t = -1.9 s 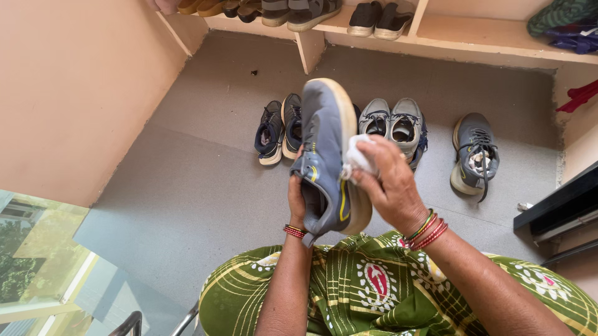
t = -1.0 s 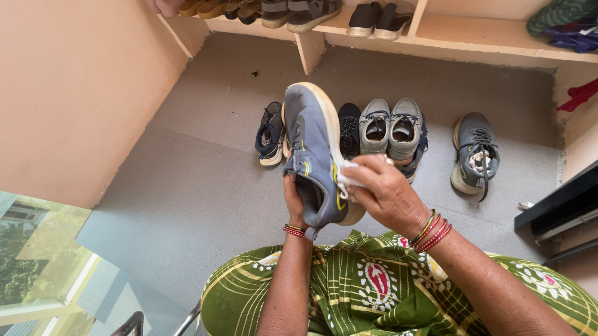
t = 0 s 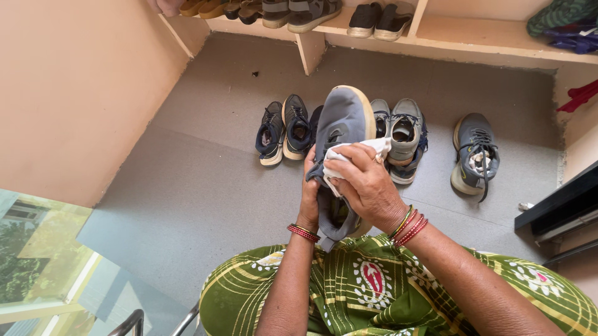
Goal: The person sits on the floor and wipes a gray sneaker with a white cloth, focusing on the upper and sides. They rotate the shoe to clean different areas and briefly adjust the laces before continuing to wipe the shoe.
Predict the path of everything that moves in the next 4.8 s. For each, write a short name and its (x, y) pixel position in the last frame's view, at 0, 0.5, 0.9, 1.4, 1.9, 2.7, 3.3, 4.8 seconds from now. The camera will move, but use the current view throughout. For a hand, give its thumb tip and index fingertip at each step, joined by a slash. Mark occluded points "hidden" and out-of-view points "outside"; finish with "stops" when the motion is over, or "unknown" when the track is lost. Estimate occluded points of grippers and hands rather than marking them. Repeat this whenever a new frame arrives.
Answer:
gray sneaker with yellow accents: (344, 154) (307, 150) (295, 151) (282, 160) (289, 167) (324, 160) (346, 171) (353, 173)
white cloth: (353, 159) (333, 177) (334, 190) (334, 192) (326, 184) (357, 139) (374, 122) (389, 114)
left hand: (314, 177)/(318, 144) (291, 169)/(283, 147) (295, 170)/(272, 154) (280, 170)/(262, 164) (281, 173)/(276, 169) (333, 186)/(283, 149) (347, 200)/(309, 152) (349, 199)/(311, 152)
right hand: (335, 182)/(328, 163) (331, 190)/(324, 173) (335, 196)/(329, 183) (335, 191)/(332, 174) (324, 208)/(322, 190) (357, 147)/(367, 130) (365, 141)/(366, 115) (379, 131)/(385, 106)

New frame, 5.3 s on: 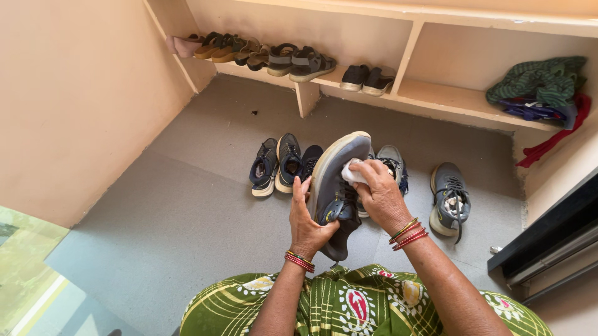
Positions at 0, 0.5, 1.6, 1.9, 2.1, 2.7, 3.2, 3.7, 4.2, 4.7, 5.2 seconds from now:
gray sneaker with yellow accents: (336, 191) (330, 190) (332, 187) (333, 193) (334, 190) (330, 188) (321, 189) (331, 192) (327, 191) (349, 193) (370, 175)
white cloth: (355, 172) (348, 173) (369, 224) (368, 228) (369, 228) (366, 227) (350, 196) (365, 190) (347, 200) (382, 216) (384, 206)
left hand: (336, 218)/(297, 176) (334, 217)/(293, 177) (343, 221)/(297, 173) (339, 210)/(298, 176) (348, 215)/(299, 173) (337, 212)/(295, 169) (336, 206)/(283, 174) (338, 213)/(295, 173) (329, 206)/(294, 175) (345, 223)/(313, 172) (351, 217)/(318, 176)
right hand: (356, 185)/(352, 169) (349, 185)/(349, 165) (349, 192)/(344, 194) (349, 195)/(346, 199) (351, 194)/(347, 197) (349, 195)/(344, 195) (337, 209)/(332, 194) (340, 209)/(339, 203) (336, 203)/(343, 187) (369, 181)/(374, 169) (382, 170)/(399, 162)

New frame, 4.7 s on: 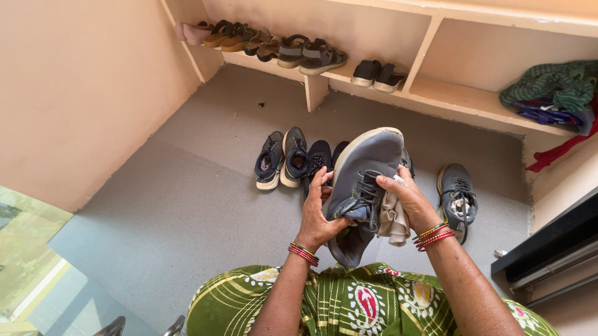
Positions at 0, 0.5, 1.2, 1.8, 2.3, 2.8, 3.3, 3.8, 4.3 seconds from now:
gray sneaker with yellow accents: (361, 189) (382, 171) (365, 174) (351, 177) (333, 181) (328, 189) (338, 187) stops
white cloth: (393, 214) (396, 204) (376, 216) (365, 218) (379, 215) (350, 182) (357, 185) (364, 173) (373, 163)
left hand: (356, 220)/(324, 166) (362, 213)/(329, 170) (335, 196)/(336, 195) (332, 199)/(326, 190) (320, 199)/(318, 194) (328, 204)/(325, 198) (340, 204)/(335, 200) (336, 204)/(332, 197) (328, 201)/(323, 190)
right hand: (382, 177)/(386, 165) (395, 167)/(412, 159) (375, 185)/(394, 174) (362, 186)/(378, 169) (358, 199)/(374, 193) (337, 206)/(331, 186) (355, 186)/(363, 174) (369, 176)/(370, 159) (375, 178)/(370, 159)

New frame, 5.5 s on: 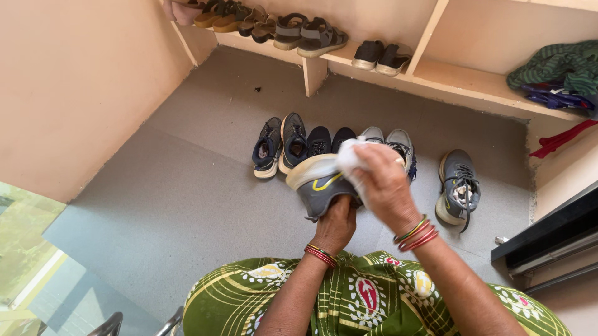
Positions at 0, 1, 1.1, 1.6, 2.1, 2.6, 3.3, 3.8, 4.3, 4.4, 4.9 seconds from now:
gray sneaker with yellow accents: (335, 175) (339, 172) (339, 170) (335, 161) (332, 170) (339, 170) (343, 167) (337, 156) (354, 169) (356, 173) (374, 168)
white cloth: (352, 159) (392, 143) (398, 140) (385, 159) (365, 157) (375, 153) (394, 148) (336, 177) (395, 162) (397, 164) (420, 151)
left hand: (353, 206)/(353, 194) (321, 188)/(314, 170) (317, 189)/(308, 169) (310, 185)/(301, 171) (319, 185)/(306, 171) (324, 187)/(310, 171) (319, 188)/(312, 173) (305, 184)/(303, 173) (322, 190)/(323, 178) (328, 192)/(327, 182) (344, 188)/(343, 190)
right hand: (356, 171)/(356, 150) (388, 151)/(396, 133) (394, 146)/(404, 130) (381, 158)/(398, 138) (361, 178)/(360, 154) (373, 171)/(375, 148) (387, 158)/(402, 135) (338, 203)/(331, 184) (380, 160)/(406, 138) (382, 160)/(402, 141) (408, 147)/(427, 136)

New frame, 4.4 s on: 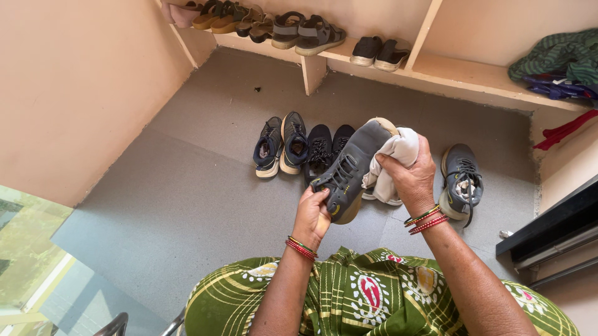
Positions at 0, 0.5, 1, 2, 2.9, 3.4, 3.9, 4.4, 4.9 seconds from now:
gray sneaker with yellow accents: (354, 168) (372, 163) (378, 156) (357, 155) (374, 164) (355, 163) (328, 151) (333, 155) (328, 149)
white cloth: (394, 159) (417, 145) (430, 140) (341, 180) (413, 145) (384, 140) (333, 177) (364, 155) (344, 176)
left hand: (327, 188)/(326, 178) (342, 184)/(341, 185) (371, 204)/(322, 155) (330, 189)/(327, 186) (346, 188)/(344, 172) (335, 196)/(336, 166) (315, 184)/(315, 168) (314, 182)/(325, 176) (307, 180)/(320, 174)
right hand: (379, 155)/(399, 135) (405, 140)/(424, 129) (422, 132)/(439, 126) (341, 197)/(340, 173) (398, 146)/(415, 131) (367, 160)/(390, 127) (331, 201)/(333, 174) (361, 174)/(373, 142) (328, 212)/(345, 166)

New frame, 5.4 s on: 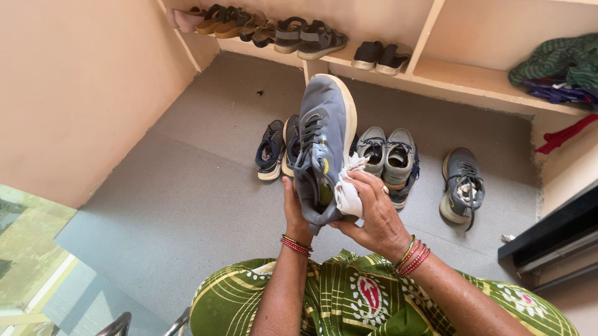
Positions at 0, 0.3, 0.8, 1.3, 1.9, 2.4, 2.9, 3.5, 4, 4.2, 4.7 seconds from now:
gray sneaker with yellow accents: (326, 149) (316, 153) (305, 154) (357, 170) (325, 164) (307, 169) (322, 173) (343, 176) (362, 182) (371, 185) (380, 185)
white cloth: (349, 189) (356, 194) (372, 195) (357, 163) (339, 181) (335, 178) (353, 177) (386, 161) (360, 154) (370, 151) (414, 146)
left hand: (283, 177)/(311, 165) (297, 179)/(311, 165) (300, 186)/(290, 160) (354, 190)/(336, 163) (317, 177)/(309, 163) (290, 179)/(302, 169) (301, 178)/(321, 169) (318, 178)/(339, 174) (357, 198)/(343, 169) (361, 206)/(351, 172) (367, 211)/(359, 175)
right hand: (334, 225)/(347, 180) (335, 230)/(350, 176) (357, 206)/(356, 183) (343, 192)/(354, 148) (339, 209)/(328, 180) (336, 212)/(323, 186) (344, 196)/(360, 158) (391, 163)/(376, 155) (356, 177)/(369, 136) (360, 169)/(375, 134) (408, 142)/(407, 133)

